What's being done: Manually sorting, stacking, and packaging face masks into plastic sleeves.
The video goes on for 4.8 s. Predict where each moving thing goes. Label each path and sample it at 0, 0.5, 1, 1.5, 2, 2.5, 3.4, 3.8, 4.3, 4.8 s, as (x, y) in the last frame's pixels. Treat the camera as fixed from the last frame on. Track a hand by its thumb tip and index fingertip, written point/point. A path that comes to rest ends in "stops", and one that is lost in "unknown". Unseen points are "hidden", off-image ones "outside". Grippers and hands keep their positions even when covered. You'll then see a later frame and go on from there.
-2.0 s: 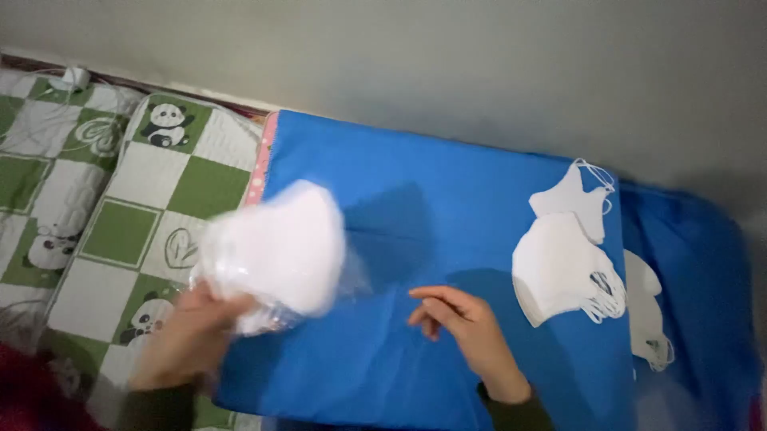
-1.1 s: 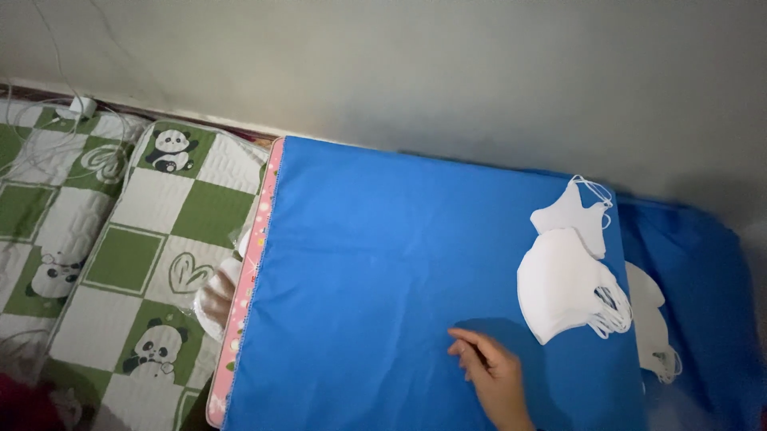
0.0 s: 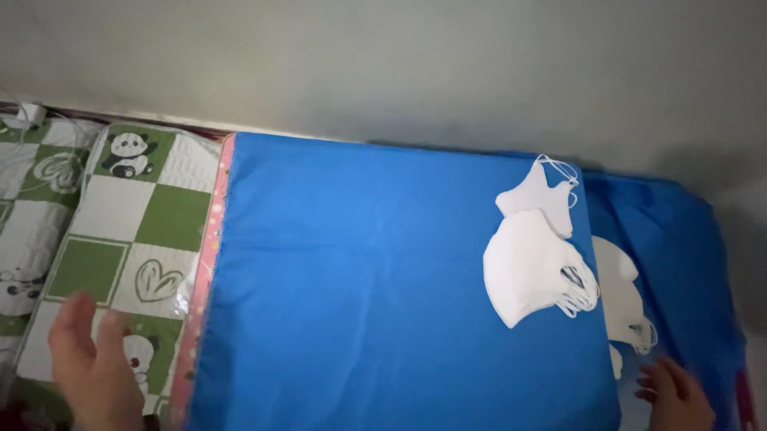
thick stack of white masks: hidden hidden hidden hidden hidden (585, 304) (671, 325) (625, 361) (534, 290) (534, 290)
left hand: (117, 322)/(81, 298) (355, 330)/(345, 290) (345, 329)/(338, 296) (343, 331)/(338, 299) (344, 332)/(339, 301) (341, 335)/(335, 302) (347, 334)/(341, 300) (350, 333)/(347, 297) (359, 331)/(356, 293) (366, 330)/(364, 294)
right hand: (665, 365)/(661, 366) (601, 359)/(615, 368) (566, 316)/(613, 295) (556, 314)/(597, 291) (555, 315)/(597, 290) (556, 314)/(589, 308) (686, 346)/(691, 333) (664, 326)/(658, 290) (554, 301)/(602, 252) (447, 302)/(483, 264)

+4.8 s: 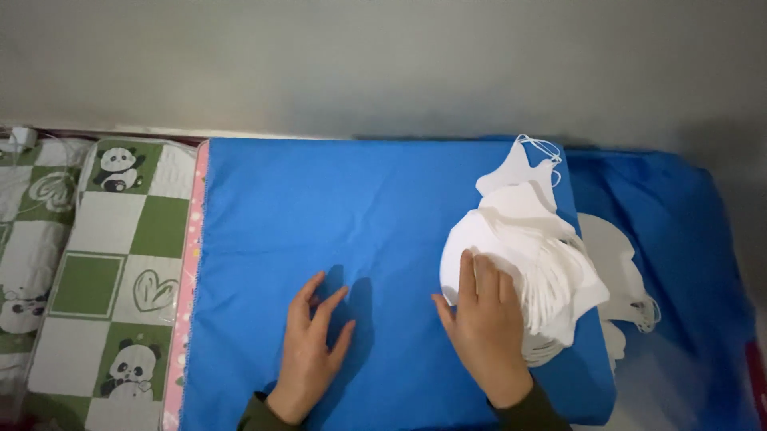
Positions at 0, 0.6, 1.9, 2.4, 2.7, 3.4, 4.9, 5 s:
white face mask: hidden hidden hidden hidden hidden hidden (502, 260) (444, 279)
left hand: (351, 326)/(345, 290) (351, 328)/(346, 291) (330, 262)/(331, 231) (320, 254)/(323, 239) (323, 253)/(325, 240) (329, 262)/(327, 240) (344, 266)/(323, 225) (343, 291)/(330, 223)
right hand: (430, 293)/(462, 252) (448, 295)/(453, 254) (415, 284)/(413, 254) (402, 296)/(400, 267) (402, 296)/(404, 265) (441, 292)/(451, 245) (502, 291)/(501, 268) (455, 318)/(453, 287)

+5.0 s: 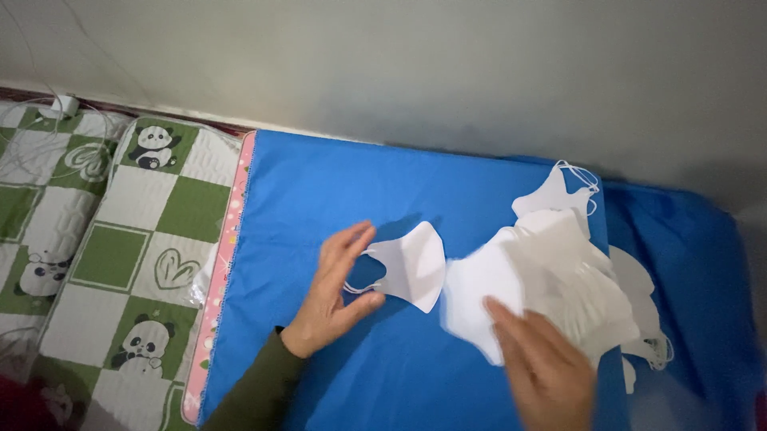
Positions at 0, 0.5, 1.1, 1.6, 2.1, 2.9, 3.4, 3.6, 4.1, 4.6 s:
white face mask: (484, 299) (416, 271) (413, 272) (415, 271) (418, 271) (418, 271) (418, 271) (418, 271) (418, 271) hidden
white face mask: hidden hidden hidden hidden hidden hidden (521, 281) (524, 283) (527, 291) (423, 279)
left hand: (384, 300)/(375, 231) (363, 272)/(365, 253) (357, 275)/(360, 260) (360, 280)/(364, 259) (366, 278)/(362, 251) (368, 279)/(364, 252) (368, 280)/(364, 253) (368, 280)/(364, 254) (389, 290)/(381, 245) (367, 275)/(369, 247)
right hand: (493, 340)/(493, 309) (436, 292)/(441, 261) (436, 290)/(439, 265) (444, 293)/(440, 266) (471, 312)/(490, 267) (470, 303)/(485, 251) (486, 310)/(498, 279) (502, 303)/(510, 294) (549, 329)/(557, 309) (452, 297)/(461, 261)

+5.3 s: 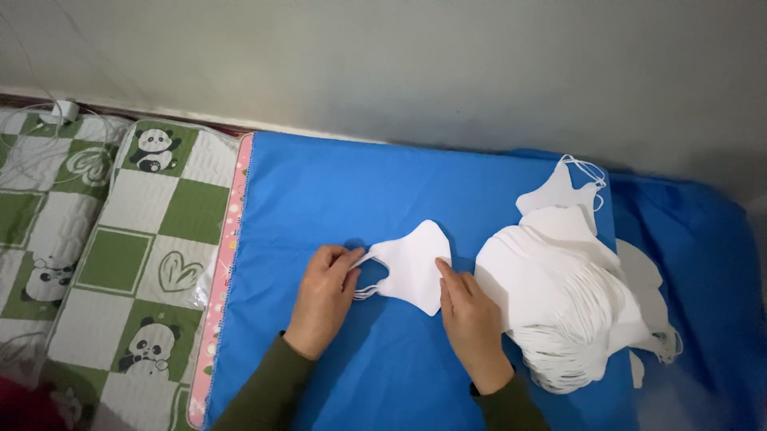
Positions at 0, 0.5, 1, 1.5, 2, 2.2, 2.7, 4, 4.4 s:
white face mask: hidden hidden hidden hidden (518, 277) (518, 277) (441, 321) (412, 268) (413, 269)
left hand: (357, 272)/(362, 251) (363, 275)/(359, 251) (364, 273)/(359, 247) (364, 274)/(360, 247) (366, 274)/(360, 249) (366, 275)/(361, 249) (369, 321)/(383, 245) (358, 277)/(362, 255) (362, 278)/(362, 254)
right hand: (440, 284)/(441, 258) (453, 292)/(460, 264) (486, 315)/(492, 275) (491, 334)/(470, 287) (492, 310)/(501, 289) (498, 309)/(504, 289) (492, 347)/(490, 340) (432, 299)/(438, 273) (436, 306)/(446, 275)

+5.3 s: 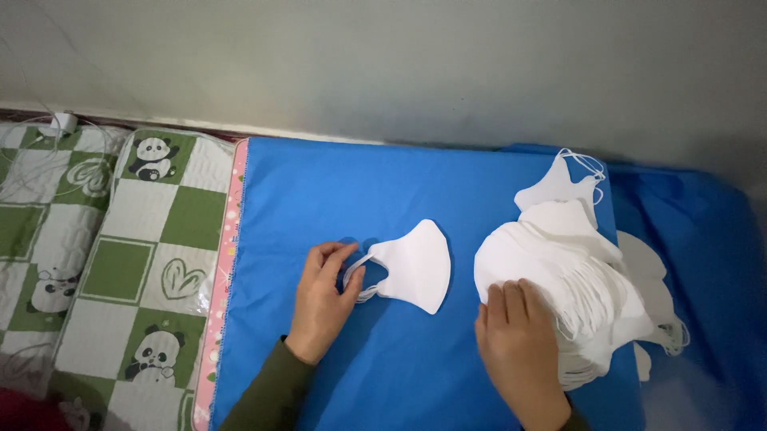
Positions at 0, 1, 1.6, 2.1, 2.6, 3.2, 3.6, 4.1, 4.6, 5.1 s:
white face mask: hidden (428, 271) (412, 267) (411, 268) (412, 267) (412, 267) (412, 267) (412, 267) (412, 267) hidden
white face mask: hidden hidden hidden hidden hidden hidden hidden (522, 272) (496, 299) (418, 260)
left hand: (363, 272)/(355, 246) (365, 288)/(368, 250) (356, 275)/(358, 252) (356, 276)/(360, 253) (362, 277)/(356, 249) (363, 276)/(355, 248) (364, 277)/(355, 247) (363, 277)/(355, 246) (385, 329)/(378, 246) (360, 283)/(362, 249)
right hand: (481, 307)/(491, 287) (464, 301)/(475, 259) (441, 295)/(442, 265) (439, 296)/(441, 266) (448, 311)/(454, 275) (489, 330)/(474, 282) (495, 330)/(467, 292) (490, 311)/(490, 287) (531, 340)/(527, 319) (447, 299)/(446, 271)

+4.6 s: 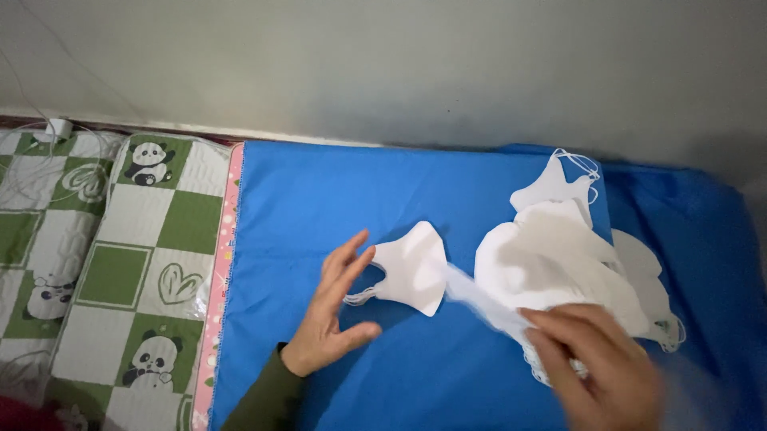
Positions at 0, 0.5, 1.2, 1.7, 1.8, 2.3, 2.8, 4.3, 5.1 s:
white face mask: (494, 306) (416, 267) (411, 273) (416, 273) (418, 274) (419, 266) (419, 266) (419, 266) hidden
white face mask: hidden hidden hidden hidden hidden hidden hidden (414, 305) (416, 275)
left hand: (385, 333)/(377, 250) (360, 287)/(361, 252) (354, 283)/(357, 260) (356, 282)/(360, 261) (360, 282)/(356, 259) (364, 280)/(353, 253) (364, 281)/(353, 253) (383, 338)/(379, 261) (357, 282)/(362, 263)
right hand: (531, 344)/(526, 323) (446, 303)/(445, 274) (435, 306)/(437, 276) (434, 304)/(440, 275) (439, 306)/(445, 274) (492, 338)/(485, 290) (498, 335)/(484, 291) (450, 336)/(446, 307) (439, 302)/(440, 275)

